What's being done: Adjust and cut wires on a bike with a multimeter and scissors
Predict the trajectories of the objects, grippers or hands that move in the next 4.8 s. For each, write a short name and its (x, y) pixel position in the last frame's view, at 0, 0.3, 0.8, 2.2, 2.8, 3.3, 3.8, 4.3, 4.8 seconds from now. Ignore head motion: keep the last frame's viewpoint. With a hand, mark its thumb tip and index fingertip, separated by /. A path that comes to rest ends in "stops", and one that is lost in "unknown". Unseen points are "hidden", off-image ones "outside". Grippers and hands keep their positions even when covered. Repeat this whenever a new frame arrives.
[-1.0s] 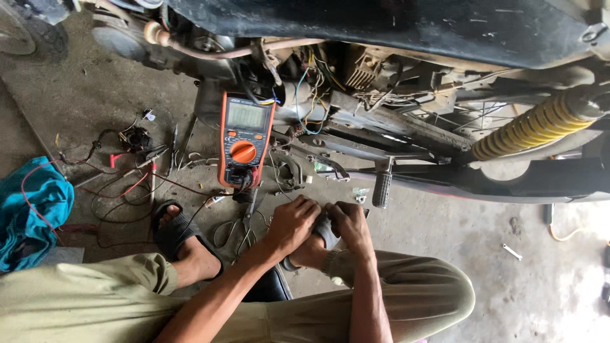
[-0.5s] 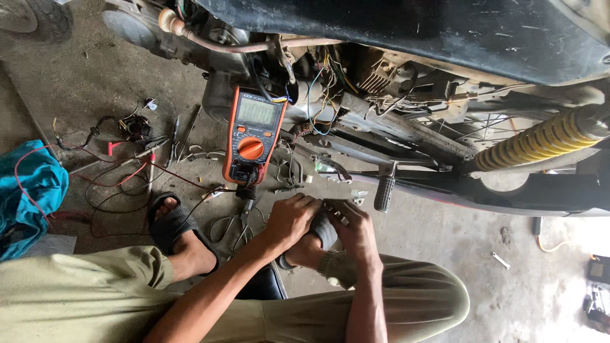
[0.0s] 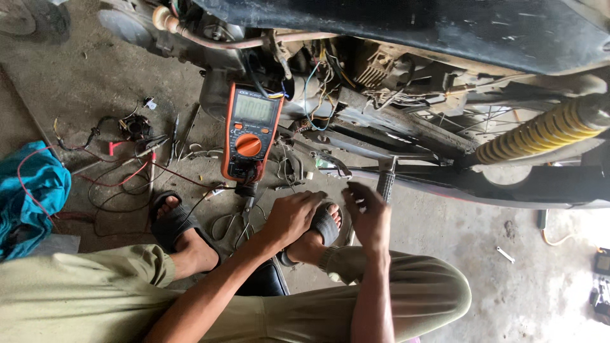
short thin wire: (324, 197) (313, 196) (293, 195) stops
left hand: (316, 204)/(325, 198) (329, 211)/(332, 206) (326, 217)/(326, 215) (327, 221)/(329, 213) stops
right hand: (342, 193)/(347, 182) (341, 108)/(340, 107) (318, 63)/(326, 56) (325, 61)/(312, 70) (315, 55)/(315, 64) (318, 60)/(323, 64) (317, 63)/(321, 71) (314, 65)/(319, 69) (314, 68)/(321, 61)

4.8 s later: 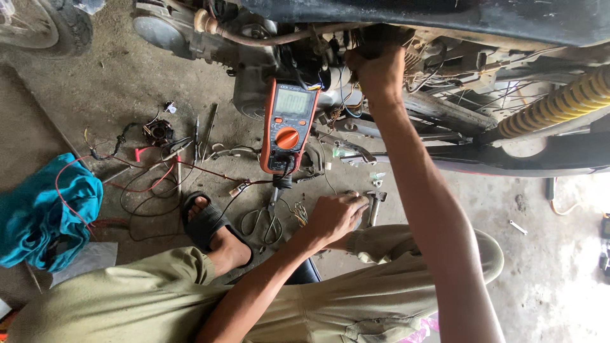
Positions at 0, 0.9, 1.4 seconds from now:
right hand: (344, 58)/(351, 51) (346, 68)/(352, 68) (352, 57)/(351, 63)

